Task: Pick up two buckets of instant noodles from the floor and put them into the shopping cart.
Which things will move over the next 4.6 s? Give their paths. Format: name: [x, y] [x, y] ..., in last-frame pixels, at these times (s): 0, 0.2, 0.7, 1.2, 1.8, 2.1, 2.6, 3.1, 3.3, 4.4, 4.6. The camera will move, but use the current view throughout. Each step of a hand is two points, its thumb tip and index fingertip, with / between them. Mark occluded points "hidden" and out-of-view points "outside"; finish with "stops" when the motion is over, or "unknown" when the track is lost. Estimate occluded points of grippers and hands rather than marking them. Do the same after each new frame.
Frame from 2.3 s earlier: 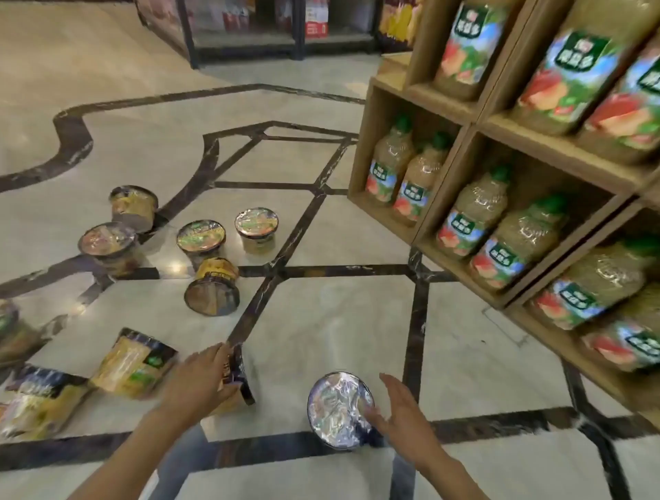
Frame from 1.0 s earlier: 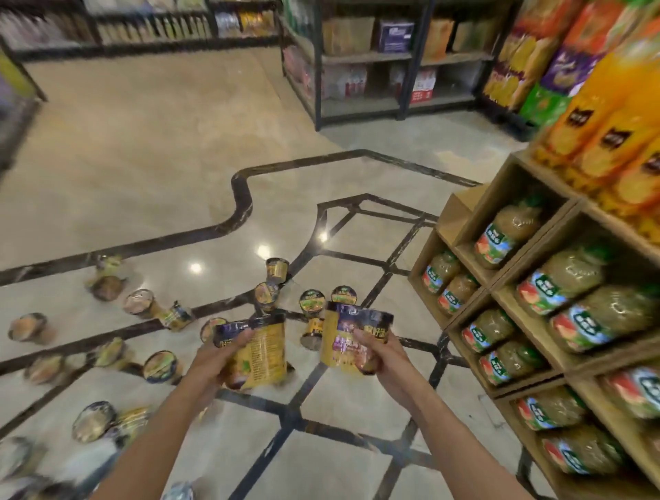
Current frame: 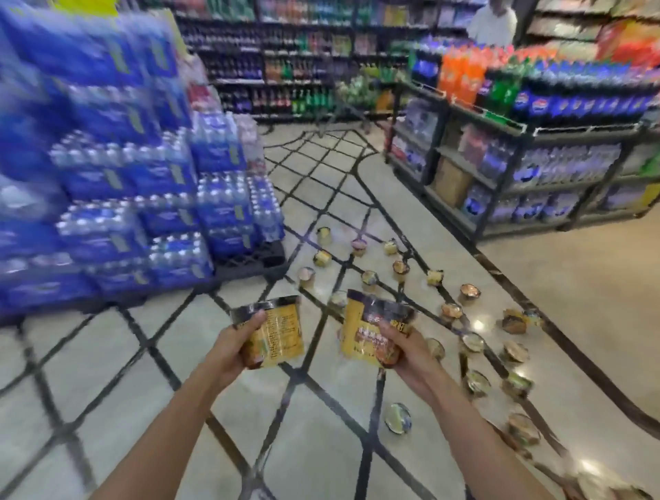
yellow instant noodle bucket with dark lid: [270, 331] [61, 387] outside outside hidden hidden outside outside outside outside outside
yellow instant noodle bucket with dark lid: [375, 329] [180, 329] outside outside outside outside outside outside outside outside outside
left hand: [267, 316]/[274, 322] [51, 363]/[77, 377] outside outside unknown
right hand: [378, 332]/[368, 319] [162, 336]/[183, 320] outside outside outside outside outside outside outside outside outside

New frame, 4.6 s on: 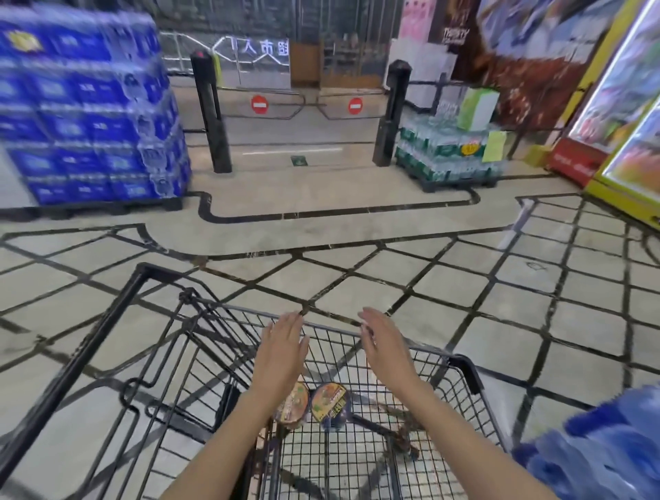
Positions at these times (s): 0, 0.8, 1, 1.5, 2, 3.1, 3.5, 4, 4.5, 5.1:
left hand: [306, 334]/[299, 312] [422, 369]/[422, 339] [519, 441]/[522, 405] unknown
right hand: [363, 326]/[358, 311] [498, 423]/[495, 398] outside unknown

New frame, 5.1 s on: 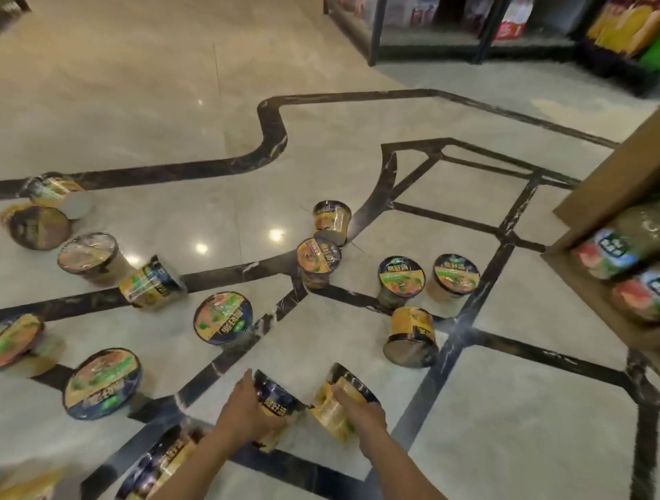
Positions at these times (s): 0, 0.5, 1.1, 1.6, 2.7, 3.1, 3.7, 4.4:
yellow instant noodle bucket with dark lid: [274, 409] [229, 406] hidden hidden hidden hidden hidden hidden
yellow instant noodle bucket with green label: [341, 402] [351, 382] hidden hidden hidden hidden hidden hidden
left hand: [297, 419]/[255, 374] [253, 381]/[225, 387] unknown
right hand: [329, 380]/[362, 403] [322, 364]/[351, 371] unknown

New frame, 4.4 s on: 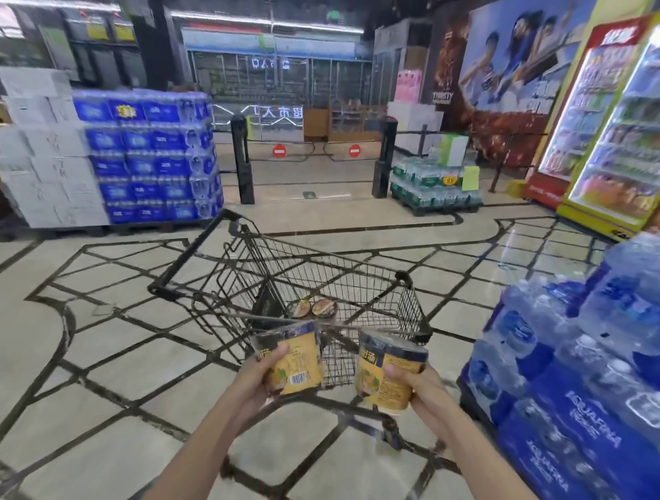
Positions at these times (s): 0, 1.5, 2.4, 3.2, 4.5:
yellow instant noodle bucket with dark lid: [290, 358] [351, 305] [351, 320] stops
yellow instant noodle bucket with green label: [389, 370] [379, 287] [379, 307] stops
left hand: [291, 351]/[294, 352] [363, 296]/[339, 301] [364, 315]/[345, 318] [356, 315]/[340, 317] [399, 247]/[400, 240]
right hand: [383, 384]/[384, 356] [367, 301]/[384, 294] [371, 322]/[387, 312] [379, 315]/[394, 316] [427, 243]/[427, 240]

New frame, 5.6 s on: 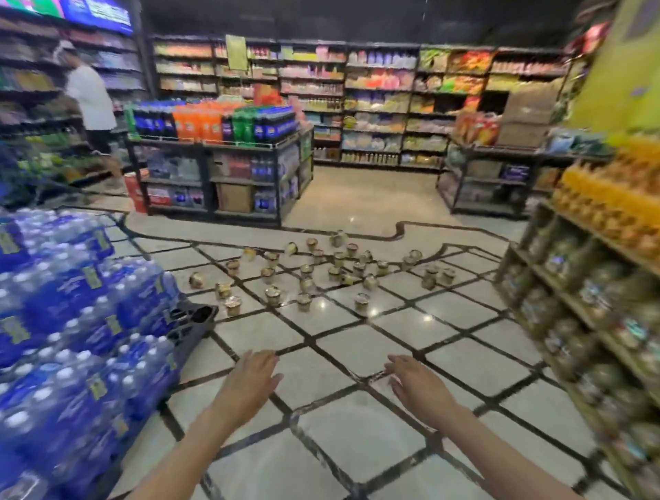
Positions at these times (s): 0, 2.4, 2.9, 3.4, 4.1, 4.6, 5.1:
yellow instant noodle bucket with dark lid: [303, 301] [303, 301] [305, 297] [306, 293] [324, 219] [319, 186] [293, 177]
yellow instant noodle bucket with green label: [362, 302] [362, 302] [361, 296] [359, 289] [358, 216] [349, 184] [314, 174]

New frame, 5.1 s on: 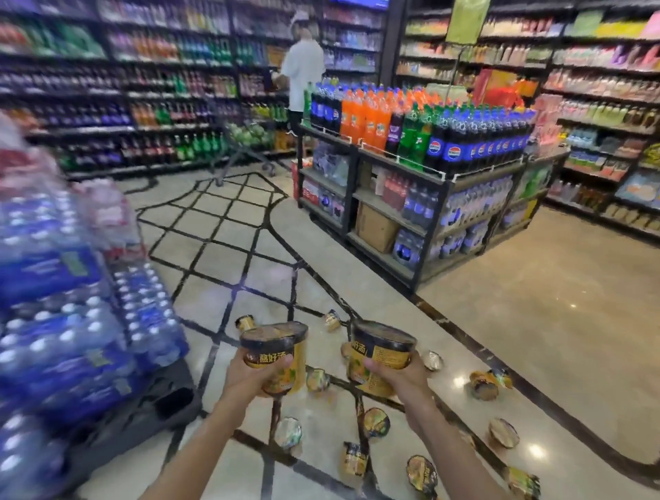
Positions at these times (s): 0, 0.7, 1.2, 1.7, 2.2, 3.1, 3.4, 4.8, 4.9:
yellow instant noodle bucket with dark lid: [275, 357] outside hidden hidden hidden hidden hidden hidden hidden
yellow instant noodle bucket with green label: [379, 357] outside hidden hidden hidden hidden hidden hidden hidden
left hand: [300, 357]/[270, 341] outside unknown
right hand: [359, 363]/[384, 343] outside unknown

